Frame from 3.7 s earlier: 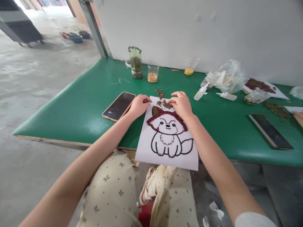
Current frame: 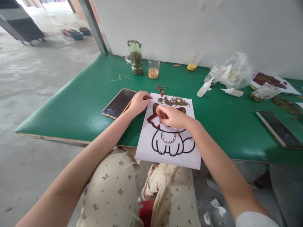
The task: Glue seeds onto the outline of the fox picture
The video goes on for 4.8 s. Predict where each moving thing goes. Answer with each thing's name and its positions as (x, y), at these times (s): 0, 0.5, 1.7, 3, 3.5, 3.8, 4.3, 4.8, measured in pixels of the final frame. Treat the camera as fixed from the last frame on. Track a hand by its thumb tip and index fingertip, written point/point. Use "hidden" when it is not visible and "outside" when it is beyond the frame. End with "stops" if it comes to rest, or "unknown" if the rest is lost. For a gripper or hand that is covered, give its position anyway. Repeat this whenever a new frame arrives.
left hand: (148, 101)/(152, 100) (148, 101)/(152, 100) (148, 101)/(152, 100) (150, 101)/(154, 99) (151, 102)/(158, 99) (152, 105)/(161, 102) (150, 100)/(155, 98) (150, 101)/(157, 96)
right hand: (163, 120)/(160, 118) (163, 121)/(160, 119) (163, 123)/(160, 120) (168, 101)/(161, 96) (173, 100)/(167, 106) (175, 101)/(166, 100) (179, 100)/(174, 94) (175, 102)/(165, 96)

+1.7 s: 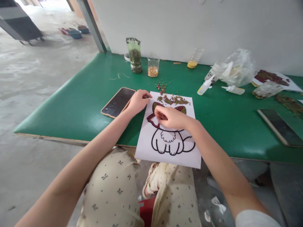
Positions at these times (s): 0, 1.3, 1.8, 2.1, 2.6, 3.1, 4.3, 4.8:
left hand: (148, 100)/(151, 99) (149, 100)/(154, 98) (151, 101)/(157, 98) (152, 104)/(161, 101) (149, 99)/(155, 96) (150, 100)/(157, 94) stops
right hand: (163, 122)/(160, 119) (168, 100)/(160, 95) (173, 99)/(167, 105) (175, 100)/(165, 98) (179, 99)/(174, 92) (175, 101)/(165, 95) (170, 98)/(164, 100) (168, 99)/(165, 101)

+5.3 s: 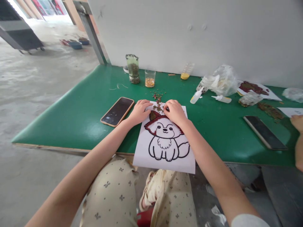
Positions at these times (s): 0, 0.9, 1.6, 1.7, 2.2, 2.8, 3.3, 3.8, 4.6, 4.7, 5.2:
right hand: (165, 109)/(164, 111) (158, 126)/(157, 128) (160, 126)/(160, 129) (160, 126)/(159, 130) (159, 126)/(159, 130) (159, 126)/(159, 131) (159, 128)/(159, 132) (159, 127)/(159, 131) (157, 130)/(156, 131) stops

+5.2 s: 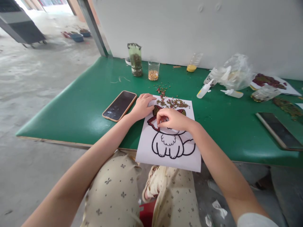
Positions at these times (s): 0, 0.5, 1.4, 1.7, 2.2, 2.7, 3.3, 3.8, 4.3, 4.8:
small white glue bottle with yellow label: (204, 91) (204, 91) (204, 91) (204, 91) (204, 91) (204, 91) (201, 84) (175, 97) (161, 92) (164, 102)
left hand: (151, 106)/(156, 100) (152, 106)/(157, 100) (149, 95)/(146, 101) (149, 93)/(142, 102) (148, 95)/(140, 102) (149, 95)/(141, 102) (152, 97)/(145, 105) (171, 104)/(175, 94) (167, 100)/(165, 93) (170, 109)/(169, 105)
right hand: (159, 126)/(159, 126) (159, 122)/(160, 123) (203, 88)/(221, 73) (201, 89)/(235, 82) (197, 95)/(221, 86) (193, 93)/(210, 89) (194, 87)/(197, 88) (168, 97)/(176, 96) (161, 107)/(166, 83) (156, 110)/(158, 93)

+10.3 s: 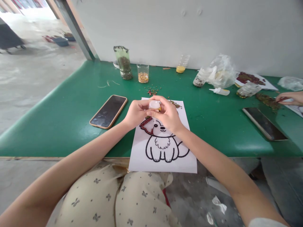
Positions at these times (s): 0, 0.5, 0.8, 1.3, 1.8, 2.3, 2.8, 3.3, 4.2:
small white glue bottle with yellow label: (155, 107) (155, 107) (155, 107) (155, 107) (156, 107) (157, 107) (157, 108) (147, 102) (187, 90)
left hand: (160, 111)/(160, 107) (159, 111)/(159, 109) (159, 111)/(159, 108) (158, 111)/(159, 108) (161, 112)/(161, 109) (162, 112)/(161, 110) (162, 112)/(162, 109) (152, 103)/(152, 97) (134, 103)/(144, 96)
right hand: (146, 113)/(149, 101) (147, 112)/(149, 101) (146, 112)/(149, 101) (147, 112)/(149, 101) (148, 112)/(150, 102) (148, 113)/(151, 103) (148, 113)/(151, 104) (175, 91)/(167, 94) (183, 94)/(185, 93)

